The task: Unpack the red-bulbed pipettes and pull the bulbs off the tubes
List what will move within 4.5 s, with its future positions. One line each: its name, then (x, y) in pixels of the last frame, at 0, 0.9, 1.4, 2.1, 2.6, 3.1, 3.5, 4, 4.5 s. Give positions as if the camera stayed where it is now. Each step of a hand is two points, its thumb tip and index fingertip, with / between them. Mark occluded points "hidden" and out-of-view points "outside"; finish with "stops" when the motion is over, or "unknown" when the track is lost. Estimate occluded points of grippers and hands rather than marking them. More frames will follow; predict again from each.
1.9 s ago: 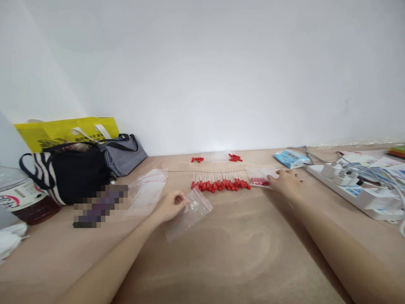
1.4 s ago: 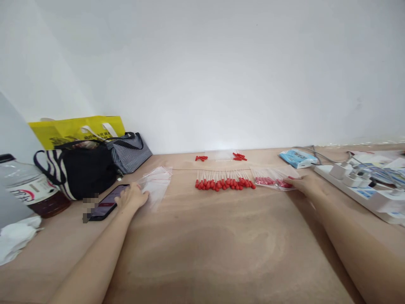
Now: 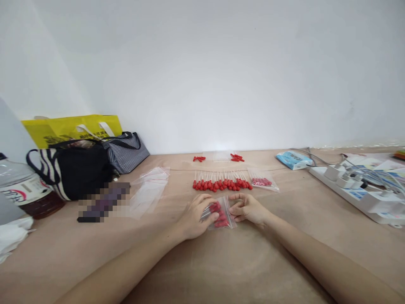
clear zip bag: (215, 214) (208, 216) (206, 219) (206, 219) (211, 214) stops
bunch of red-bulbed pipettes: hidden hidden hidden hidden hidden (216, 211) (222, 211) (225, 208) (257, 170)
left hand: (217, 215)/(219, 204) (219, 202)/(223, 208) (220, 205)/(222, 210) (215, 203)/(221, 198) (213, 226)/(216, 203) stops
right hand: (227, 213)/(230, 200) (231, 217)/(227, 214) (227, 211)/(227, 215) (234, 217)/(229, 219) (222, 211)/(220, 215) (223, 228)/(223, 215) (224, 223)/(223, 212) (231, 209)/(232, 203) (264, 170)/(268, 170)

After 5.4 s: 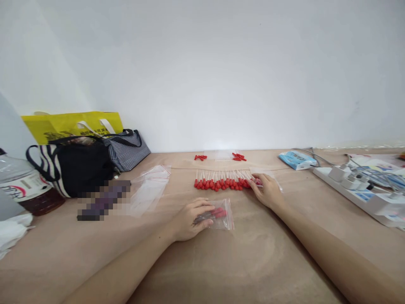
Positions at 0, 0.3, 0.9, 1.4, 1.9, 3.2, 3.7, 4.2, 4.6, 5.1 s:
bunch of red-bulbed pipettes: (214, 215) (214, 214) (217, 215) (231, 211) (249, 178) hidden hidden hidden hidden hidden
left hand: (211, 222)/(218, 208) (210, 219)/(216, 210) (212, 228)/(217, 209) (212, 228)/(217, 207) (212, 212)/(217, 207) (218, 168)/(216, 169) (218, 168)/(215, 168) (218, 173)/(216, 173) (217, 215)/(219, 197) (206, 212)/(198, 209)
right hand: (251, 181)/(252, 177) (236, 205)/(240, 207) (221, 219)/(226, 215) (236, 219)/(236, 213) (257, 180)/(257, 179) (228, 226)/(220, 216) (227, 226)/(222, 219) (228, 226)/(223, 223) (223, 223)/(217, 209) (257, 178)/(256, 176)

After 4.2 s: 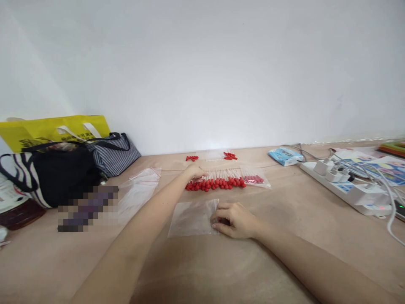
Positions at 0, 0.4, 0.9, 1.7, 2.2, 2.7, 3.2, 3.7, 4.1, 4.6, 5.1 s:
clear zip bag: (194, 219) (194, 219) (194, 222) (140, 190) (134, 196) stops
clear zip bag: (255, 178) (255, 178) (252, 178) (260, 171) (213, 215) (198, 220) stops
left hand: (208, 174)/(206, 174) (205, 217)/(208, 199) (195, 215)/(188, 212) (142, 189)/(129, 181) (164, 188)/(162, 178) (204, 236)/(210, 210) (210, 205)/(218, 202) (216, 203)/(218, 209) (213, 199)/(216, 205) (212, 199)/(216, 206) (217, 203)/(218, 207)
right hand: (216, 228)/(212, 224) (211, 225)/(205, 211) (245, 177)/(244, 176) (270, 168)/(270, 174) (222, 200)/(228, 201) (218, 205)/(222, 200) (217, 214)/(223, 200) (220, 214)/(225, 200) (224, 213)/(220, 212) (224, 210)/(224, 216) (223, 209)/(230, 217)

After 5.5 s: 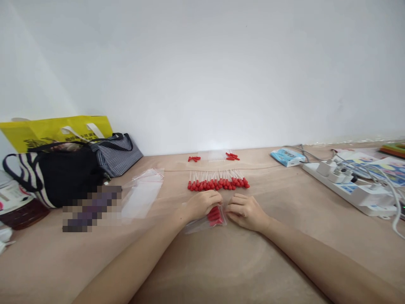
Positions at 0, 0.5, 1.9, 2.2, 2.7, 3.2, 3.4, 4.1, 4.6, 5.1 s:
clear zip bag: (205, 218) (205, 218) (204, 216) (205, 216) (205, 215) (206, 218) (206, 220) (207, 215) (214, 214) (212, 215)
left hand: (219, 202)/(221, 207) (220, 202)/(220, 207) (221, 204)/(218, 210) (220, 204)/(219, 210) (219, 203)/(221, 207) (220, 202)/(222, 207) (218, 201)/(220, 207) (215, 197)/(221, 202) (211, 229)/(215, 205) (211, 229)/(214, 204)
right hand: (227, 211)/(226, 214) (227, 212)/(228, 215) (223, 215)/(225, 216) (224, 215)/(225, 218) (224, 212)/(226, 214) (229, 208)/(223, 211) (230, 207)/(224, 209) (231, 205)/(232, 209) (232, 208)/(225, 210) (229, 228)/(227, 215)

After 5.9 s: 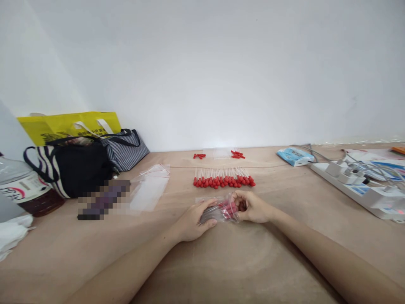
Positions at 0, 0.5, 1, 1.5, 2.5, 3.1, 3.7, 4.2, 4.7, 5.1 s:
clear zip bag: (218, 211) (220, 210) (221, 210) (222, 209) (222, 210) (222, 209) (219, 211) (221, 211) (216, 215) (211, 220)
bunch of red-bulbed pipettes: (230, 207) (234, 208) (268, 170) (260, 176) (257, 179) stops
bunch of red-bulbed pipettes: hidden (219, 206) (219, 207) (220, 207) (220, 207) (220, 207) (220, 207) (229, 205) (263, 170) (262, 174)
left hand: (216, 222)/(218, 201) (215, 222)/(218, 203) (213, 222)/(217, 203) (214, 222)/(218, 205) (214, 223)/(218, 205) (214, 223)/(219, 206) (213, 219)/(218, 205) (213, 219)/(219, 205) (208, 221)/(211, 206) (213, 222)/(221, 213)
right hand: (234, 220)/(233, 208) (236, 208)/(238, 201) (275, 171)/(278, 169) (260, 174)/(261, 174) (266, 173)/(264, 175) (261, 176)/(260, 177) (225, 216)/(228, 209) (233, 212)/(236, 206) (272, 173)/(274, 173) (259, 175)/(262, 176)

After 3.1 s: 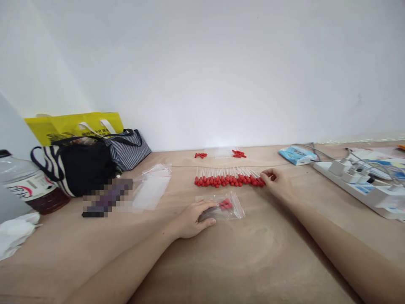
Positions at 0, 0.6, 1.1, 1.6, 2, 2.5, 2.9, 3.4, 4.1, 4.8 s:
clear zip bag: (223, 208) (220, 209) (221, 210) (217, 213) (212, 218) (206, 219) (192, 206) (152, 184) (142, 195) (142, 195)
bunch of red-bulbed pipettes: (221, 206) (221, 205) (230, 204) (264, 169) (263, 173) (262, 176) stops
left hand: (214, 221)/(219, 205) (213, 217)/(219, 204) (213, 218)/(220, 204) (209, 219)/(212, 204) (214, 221)/(222, 211) (205, 211)/(204, 204) (190, 196)/(191, 182) (148, 184)/(144, 174) (203, 205)/(199, 189) (215, 175)/(213, 177)
right hand: (262, 175)/(262, 176) (226, 215)/(229, 208) (234, 210)/(237, 205) (274, 172)/(276, 172) (260, 174)/(263, 175) (262, 173)/(263, 177) (262, 176)/(260, 180) (264, 173)/(264, 176) (232, 224)/(222, 204) (231, 222)/(222, 204)

